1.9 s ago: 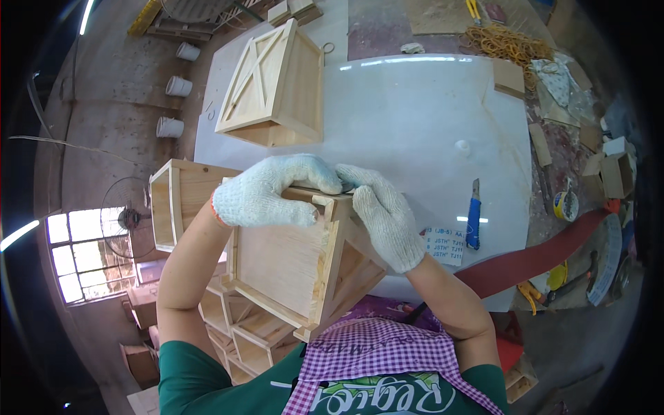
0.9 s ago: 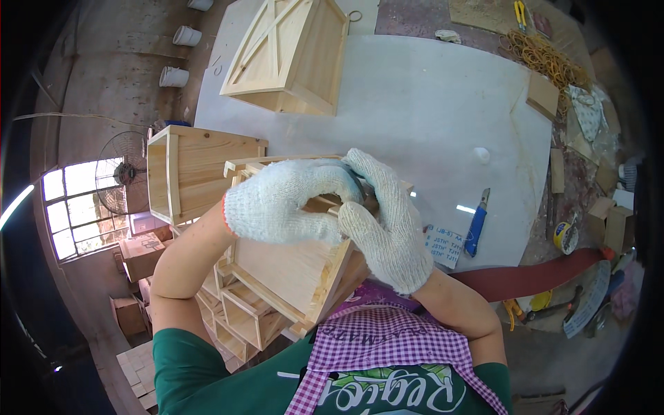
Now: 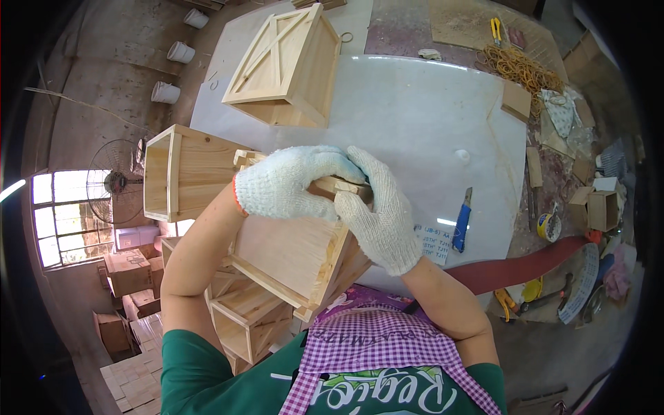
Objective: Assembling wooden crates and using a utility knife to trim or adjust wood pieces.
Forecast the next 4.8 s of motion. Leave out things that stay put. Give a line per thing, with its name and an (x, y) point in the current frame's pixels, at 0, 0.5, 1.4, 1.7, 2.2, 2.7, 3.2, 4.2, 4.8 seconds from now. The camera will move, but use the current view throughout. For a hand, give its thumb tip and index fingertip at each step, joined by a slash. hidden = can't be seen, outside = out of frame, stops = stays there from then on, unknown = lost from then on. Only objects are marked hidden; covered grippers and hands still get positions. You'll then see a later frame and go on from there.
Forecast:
wooden crate with X-braced sides: (301, 237) (304, 235) (315, 232) (314, 231) (309, 233) (309, 233) (312, 233) (300, 241) (272, 230)
left hand: (337, 215)/(357, 179) (336, 215)/(349, 176) (345, 215)/(346, 183) (341, 219)/(344, 185) (338, 219)/(342, 183) (342, 209)/(347, 182) (342, 208)/(345, 177) (306, 194)/(294, 165) (270, 255)/(250, 246)
right hand: (338, 198)/(354, 153) (341, 216)/(363, 161) (351, 219)/(362, 176) (356, 216)/(363, 179) (360, 212)/(368, 178) (363, 208)/(370, 179) (363, 210)/(370, 180) (352, 267)/(375, 223) (312, 267)/(299, 236)

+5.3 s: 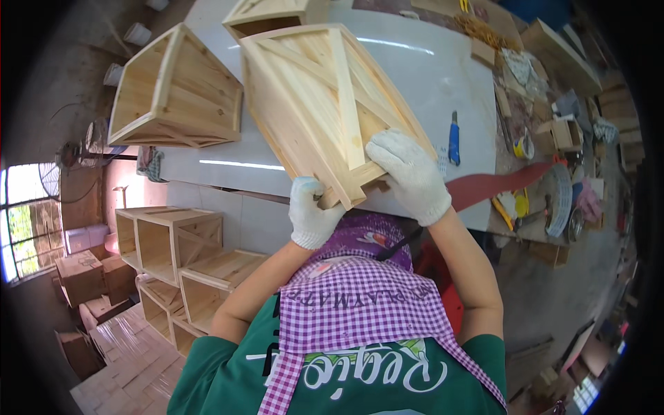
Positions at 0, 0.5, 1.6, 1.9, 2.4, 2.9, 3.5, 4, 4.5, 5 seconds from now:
wooden crate with X-braced sides: (330, 116) (333, 105) (346, 94) (348, 97) (368, 113) (377, 103) (381, 97) (385, 95) (387, 93) (395, 86)
small metal putty scraper: (526, 134) (526, 134) (526, 134) (526, 134) (526, 134) (526, 134) (531, 144) (534, 148) (532, 146) (534, 151)
left hand: (343, 198)/(320, 190) (346, 196)/(332, 185) (347, 143)/(362, 122) (347, 135)/(364, 113) (393, 134)/(396, 103) (382, 119)/(383, 90) (386, 107)/(376, 80) (389, 93)/(378, 70) (392, 94)/(381, 72) (405, 97)/(404, 70)
right hand: (384, 174)/(371, 147) (387, 161)/(376, 146) (400, 125)/(387, 110) (407, 123)/(401, 99) (447, 142)/(452, 123) (528, 162)/(529, 161) (523, 148)/(525, 152) (531, 158)/(532, 160) (530, 159)/(530, 160) (536, 166)/(535, 164)

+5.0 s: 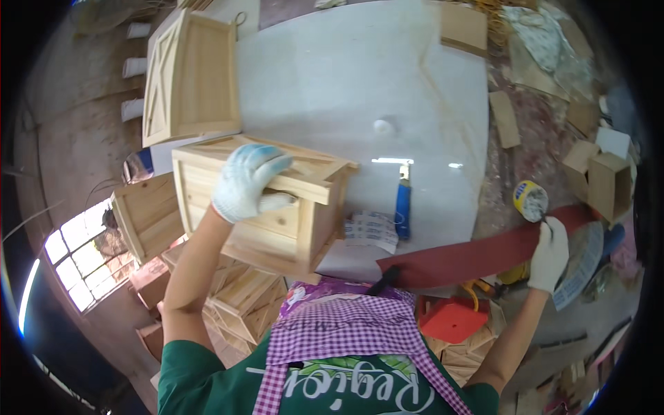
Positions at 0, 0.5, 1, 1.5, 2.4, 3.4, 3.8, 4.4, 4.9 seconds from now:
wooden crate with X-braced sides: (265, 205) (254, 201) (252, 192) (251, 189) (255, 186) (257, 187) (259, 186) (264, 188) (266, 190)
small metal putty scraper: (543, 217) (354, 200) (335, 191) (342, 196) (346, 193) (343, 191) (341, 202) (335, 201) (343, 209)
left hand: (290, 201)/(284, 161) (318, 210)/(329, 178) (320, 210)/(336, 188) (319, 210)/(336, 189) (319, 212)/(331, 178) (316, 218)/(332, 179) (316, 219)/(329, 180) (313, 214)/(326, 177) (308, 219)/(325, 179)
right hand: (548, 226)/(550, 219) (389, 223)/(379, 199) (373, 222)/(361, 195) (381, 229)/(367, 200) (372, 229)/(367, 203) (367, 217)/(362, 192) (358, 228)/(356, 204) (356, 230)/(348, 207) (358, 235)/(351, 210)

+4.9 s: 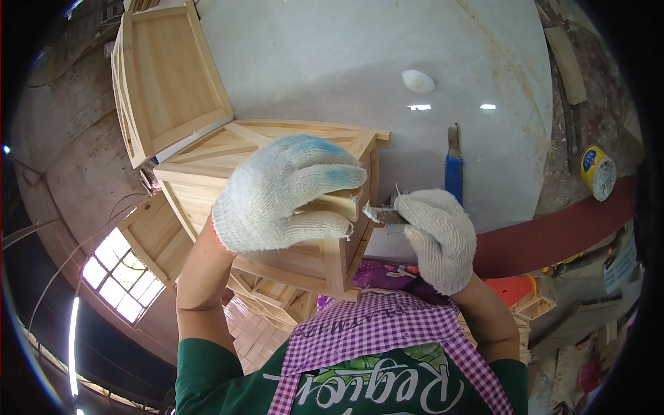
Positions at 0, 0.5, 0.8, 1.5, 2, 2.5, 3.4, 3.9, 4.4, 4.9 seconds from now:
wooden crate with X-braced sides: (270, 205) (269, 211) (267, 214) (271, 214) (270, 215) (268, 218) (277, 207) (266, 200) (261, 193) (260, 191)
small metal putty scraper: (384, 215) (369, 195) (386, 205) (399, 188) (395, 187) (385, 191) (396, 184) (431, 197) (415, 261) (408, 270)
left hand: (337, 232)/(352, 174) (342, 224)/(351, 161) (346, 222)/(351, 159) (341, 238)/(361, 190) (337, 257)/(344, 176) (337, 260)/(336, 182) (280, 245)/(240, 221) (284, 240)/(246, 218) (199, 229)/(187, 219) (210, 209)/(224, 187)
right hand: (407, 237)/(395, 209) (394, 217)/(389, 191) (404, 225)/(402, 202) (414, 212)/(414, 189) (410, 211)/(411, 189) (405, 215)/(404, 189) (431, 201)/(410, 183) (448, 213)/(432, 196) (415, 271)/(403, 252) (404, 281)/(396, 257)

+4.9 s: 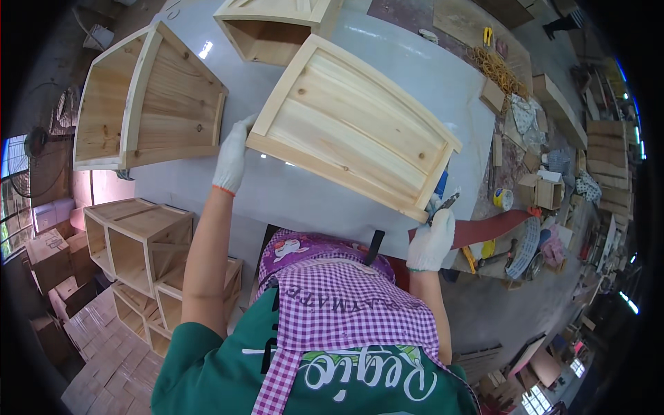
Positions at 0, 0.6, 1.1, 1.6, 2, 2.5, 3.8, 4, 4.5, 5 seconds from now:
small metal putty scraper: (448, 202) (429, 186) (356, 168) (359, 168) (360, 167) (361, 165) (359, 171) (357, 169) (353, 173) (358, 172)
left hand: (241, 120)/(255, 115) (243, 133)/(252, 128) (249, 134)/(257, 130) stops
right hand: (447, 209)/(434, 201) (440, 193)/(440, 182) (378, 171)/(374, 161) (376, 171)/(378, 166) (376, 172)/(377, 163) (382, 166)/(375, 155) (386, 177)/(378, 169) (379, 177)/(373, 168) (370, 180)/(369, 172) (380, 177)/(375, 170)

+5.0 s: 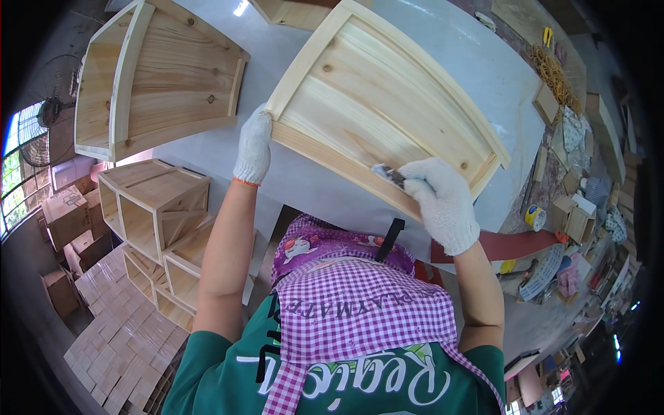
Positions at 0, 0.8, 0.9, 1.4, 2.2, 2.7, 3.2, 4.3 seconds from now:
wooden crate with X-braced sides: (386, 110) (364, 174) (355, 186) (345, 177) (348, 151) (346, 164) (348, 173) (327, 148)
small metal putty scraper: (389, 174) (508, 215) (506, 202) (497, 171) (496, 149) (495, 203) (498, 169) (411, 233)
left hand: (263, 112)/(275, 104) (247, 104)/(265, 103) (236, 108)/(260, 112) (222, 100)/(251, 100) (237, 74)/(262, 78) (241, 95)/(258, 92) (247, 121)/(261, 114) (405, 40)/(369, 44)
right hand: (413, 185)/(408, 175) (514, 216)/(509, 195) (505, 207)/(498, 188) (494, 182)/(490, 166) (494, 153)/(489, 148) (492, 208)/(492, 194) (496, 180)/(493, 172) (413, 244)/(406, 239)

